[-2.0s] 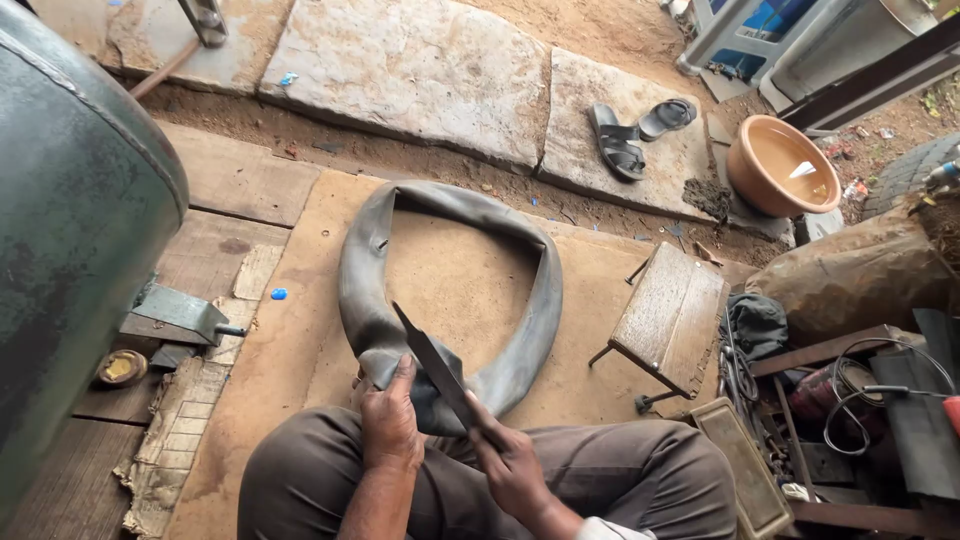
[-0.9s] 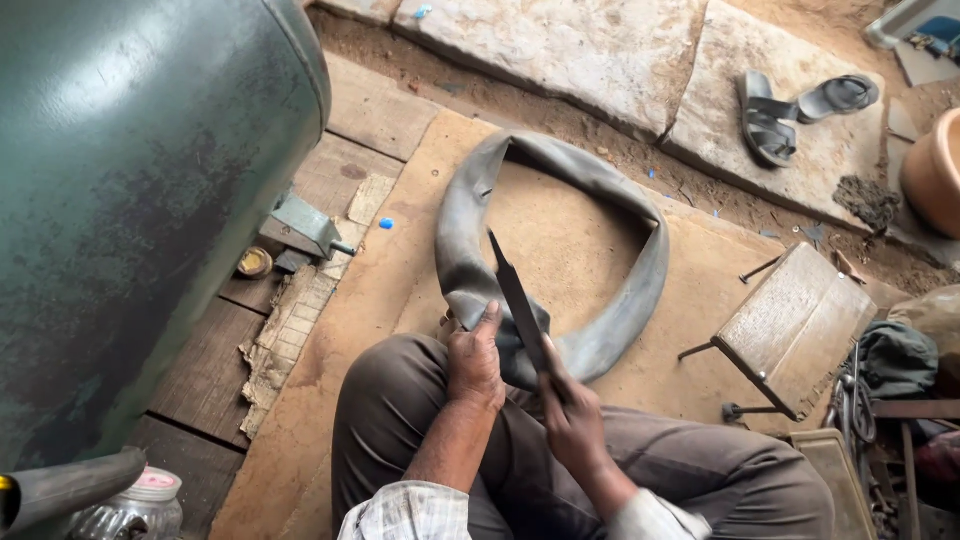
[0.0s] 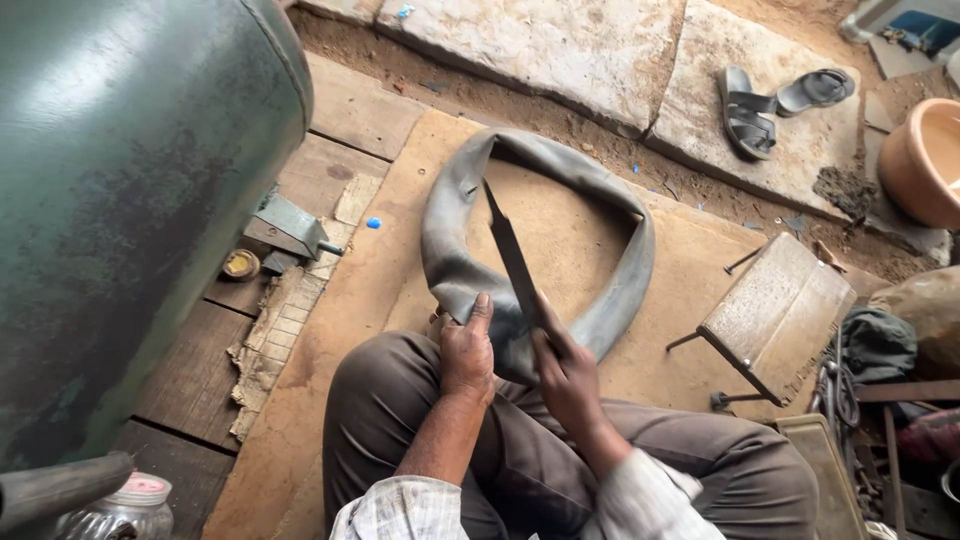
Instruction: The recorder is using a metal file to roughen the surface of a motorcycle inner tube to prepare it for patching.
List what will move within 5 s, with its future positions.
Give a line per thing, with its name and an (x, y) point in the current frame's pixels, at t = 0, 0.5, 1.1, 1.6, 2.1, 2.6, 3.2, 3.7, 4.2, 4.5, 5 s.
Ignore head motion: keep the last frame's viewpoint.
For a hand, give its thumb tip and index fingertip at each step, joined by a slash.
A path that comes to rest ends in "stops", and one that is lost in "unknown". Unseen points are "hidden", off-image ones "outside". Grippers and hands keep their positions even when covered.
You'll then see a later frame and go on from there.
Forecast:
flat metal file: (514, 267) (587, 316) (706, 280) (554, 305) (562, 363) (542, 311) (532, 317) (521, 247) (510, 248) (548, 348) (546, 294)
left hand: (482, 293)/(479, 283) (478, 281)/(487, 280) (472, 274)/(481, 278) (478, 280)/(491, 274) (515, 324)/(506, 298) (508, 319)/(500, 287) (506, 322)/(495, 290) (506, 319)/(499, 299) (511, 319)/(508, 296) (513, 320)/(503, 289) (510, 323)/(502, 291)
right hand: (537, 339)/(541, 296) (582, 379)/(596, 346) (676, 348)/(638, 333) (575, 380)/(564, 379) (602, 435)/(598, 396) (579, 388)/(577, 349) (564, 392)/(559, 357) (542, 330)/(541, 296) (534, 327)/(535, 291) (578, 425)/(575, 385) (576, 371)/(572, 334)

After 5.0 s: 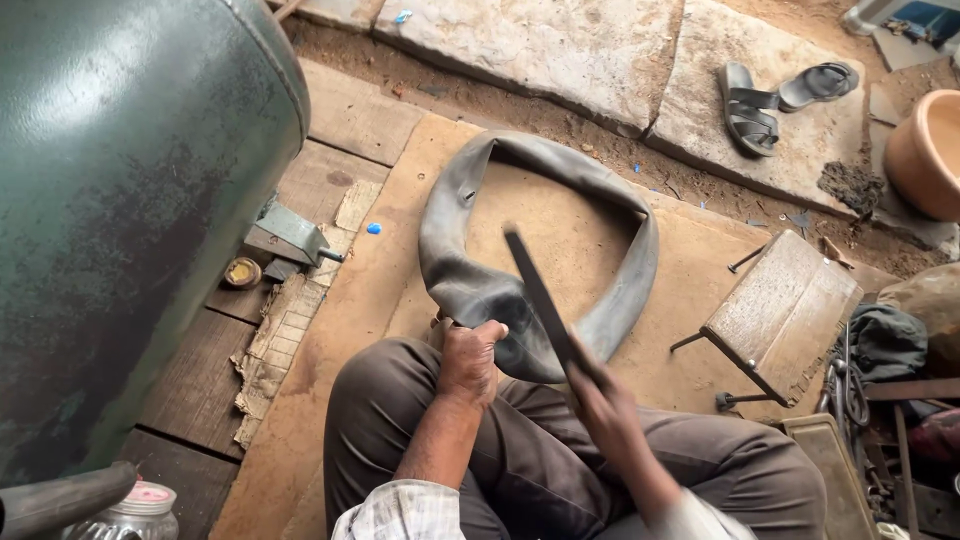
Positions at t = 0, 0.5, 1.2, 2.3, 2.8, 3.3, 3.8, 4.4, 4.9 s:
flat metal file: (540, 297) (525, 249) (530, 295) (522, 231) (503, 257) (528, 309) (559, 349) (553, 351) (541, 311)
right hand: (572, 373)/(567, 337) (548, 317)/(551, 283) (569, 366)/(567, 328) (551, 304)/(551, 269) (535, 333)/(533, 298) (560, 383)/(558, 342) (597, 421)/(593, 380) (594, 415)/(588, 375) (581, 379)/(577, 341)

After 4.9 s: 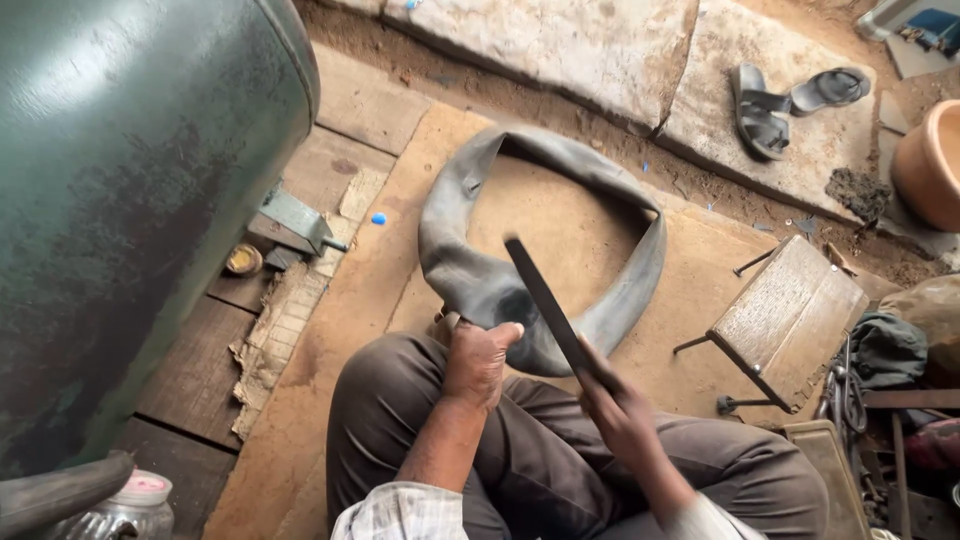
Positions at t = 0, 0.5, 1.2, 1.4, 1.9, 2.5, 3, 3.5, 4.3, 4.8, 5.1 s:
flat metal file: (546, 306) (513, 251) (528, 259) (591, 284) (570, 303) (561, 291) (566, 347) (535, 278) (551, 345) (551, 325) (518, 277)
left hand: (518, 325)/(507, 292) (514, 322)/(510, 301) (470, 282)/(495, 279) (475, 281)/(492, 276) (495, 283)/(513, 284) (502, 294)/(521, 290) (530, 325)/(491, 293) (521, 322)/(502, 293) (517, 314)/(488, 291) (516, 316)/(495, 292) (517, 317)/(506, 293)
right hand: (585, 375)/(581, 337) (544, 321)/(540, 291) (553, 326)/(556, 295) (596, 349)/(598, 329) (583, 346)/(584, 326) (581, 355)/(572, 346) (607, 422)/(601, 379) (562, 345)/(552, 325) (586, 420)/(582, 377) (589, 398)/(583, 356) (544, 346)/(544, 308)

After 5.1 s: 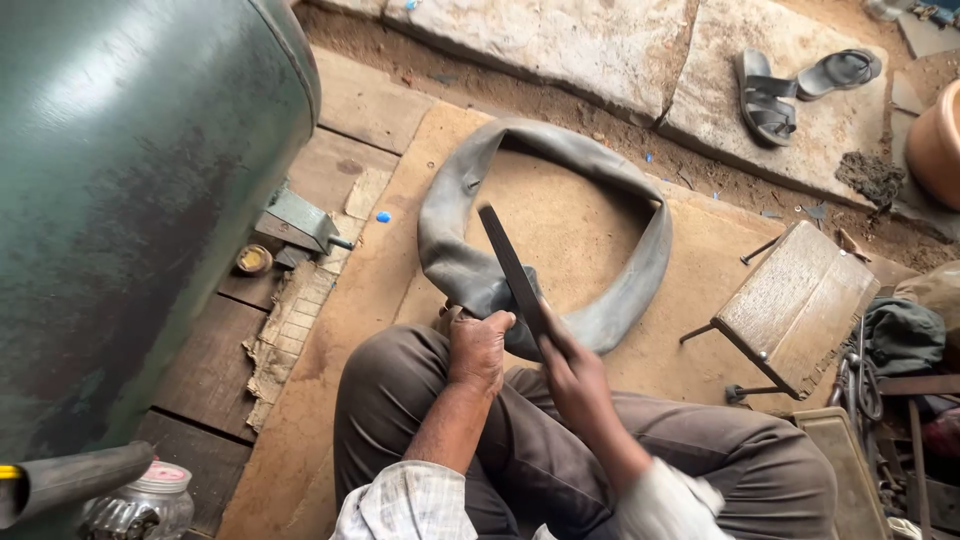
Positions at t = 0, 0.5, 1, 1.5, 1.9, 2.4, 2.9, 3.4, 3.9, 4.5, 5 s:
flat metal file: (514, 274) (534, 330) (541, 341) (530, 310) (493, 245) (504, 295) (524, 341) (539, 340) (513, 285) (532, 270) (512, 243)
left hand: (514, 314)/(503, 290) (483, 289)/(494, 278) (484, 282)/(488, 280) (467, 280)/(482, 283) (477, 284)/(482, 291) (473, 284)/(495, 286) (467, 282)/(485, 284) stops
right hand: (541, 342)/(541, 305) (570, 400)/(568, 358) (579, 414)/(574, 370) (569, 380)/(562, 350) (518, 311)/(520, 272) (535, 364)/(532, 325) (558, 413)/(555, 368) (578, 411)/(572, 369) (546, 349)/(542, 315) (559, 338)/(559, 302) (532, 321)/(534, 283)

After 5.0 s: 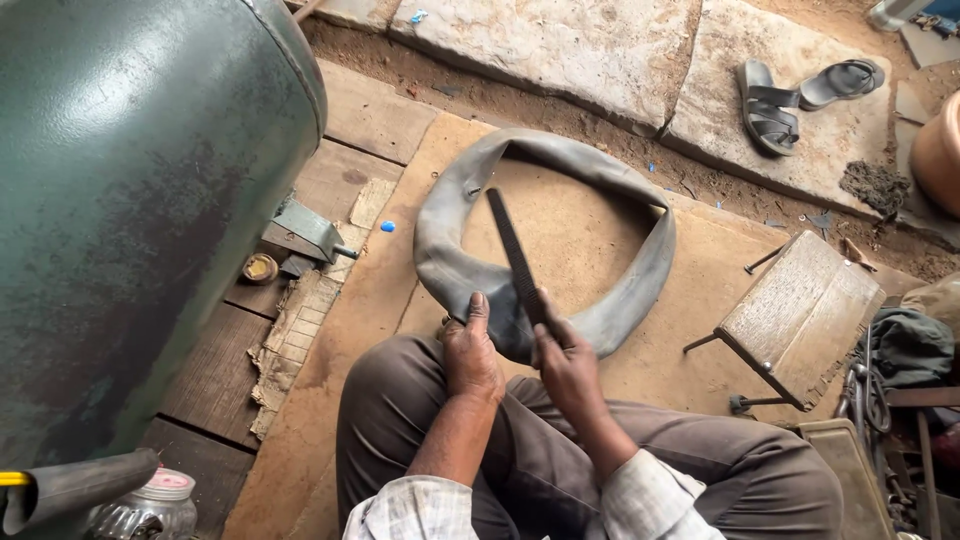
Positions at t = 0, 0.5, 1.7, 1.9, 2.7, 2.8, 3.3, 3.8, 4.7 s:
flat metal file: (516, 256) (512, 280) (512, 286) (518, 254) (542, 352) (531, 336) (545, 354) (540, 297) (509, 303)
right hand: (536, 334)/(538, 296) (535, 349)/(537, 308) (538, 361)/(540, 319) (545, 330)/(546, 293) (574, 432)/(572, 387) (558, 412)/(559, 368) (575, 435)/(573, 390) (571, 377)/(569, 338) (538, 378)/(539, 337)

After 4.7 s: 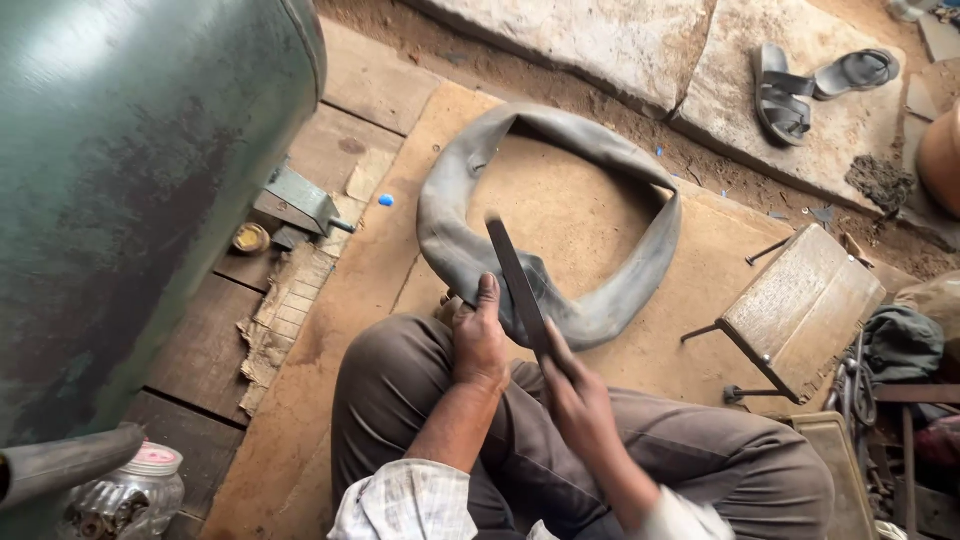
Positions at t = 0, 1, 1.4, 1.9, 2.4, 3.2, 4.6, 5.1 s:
grey rubber inner tube: (465, 258) (471, 259) (468, 265) (481, 266) (489, 262) (498, 255) (496, 273) (498, 270)
flat metal file: (518, 287) (546, 326) (512, 236) (627, 301) (610, 274) (597, 283) (649, 280) (609, 274)
left hand: (483, 276)/(499, 271) (489, 277)/(503, 276) (494, 282)/(488, 286) (488, 279)/(505, 277) (480, 273)/(495, 271) (494, 266)/(503, 269) (505, 278)/(521, 274) (496, 273)/(514, 267)
right hand: (544, 363)/(547, 322) (582, 404)/(579, 359) (540, 303)/(544, 268) (622, 331)/(612, 332) (616, 321)/(620, 305) (601, 322)/(600, 329) (629, 324)/(616, 341) (611, 326)/(611, 324)

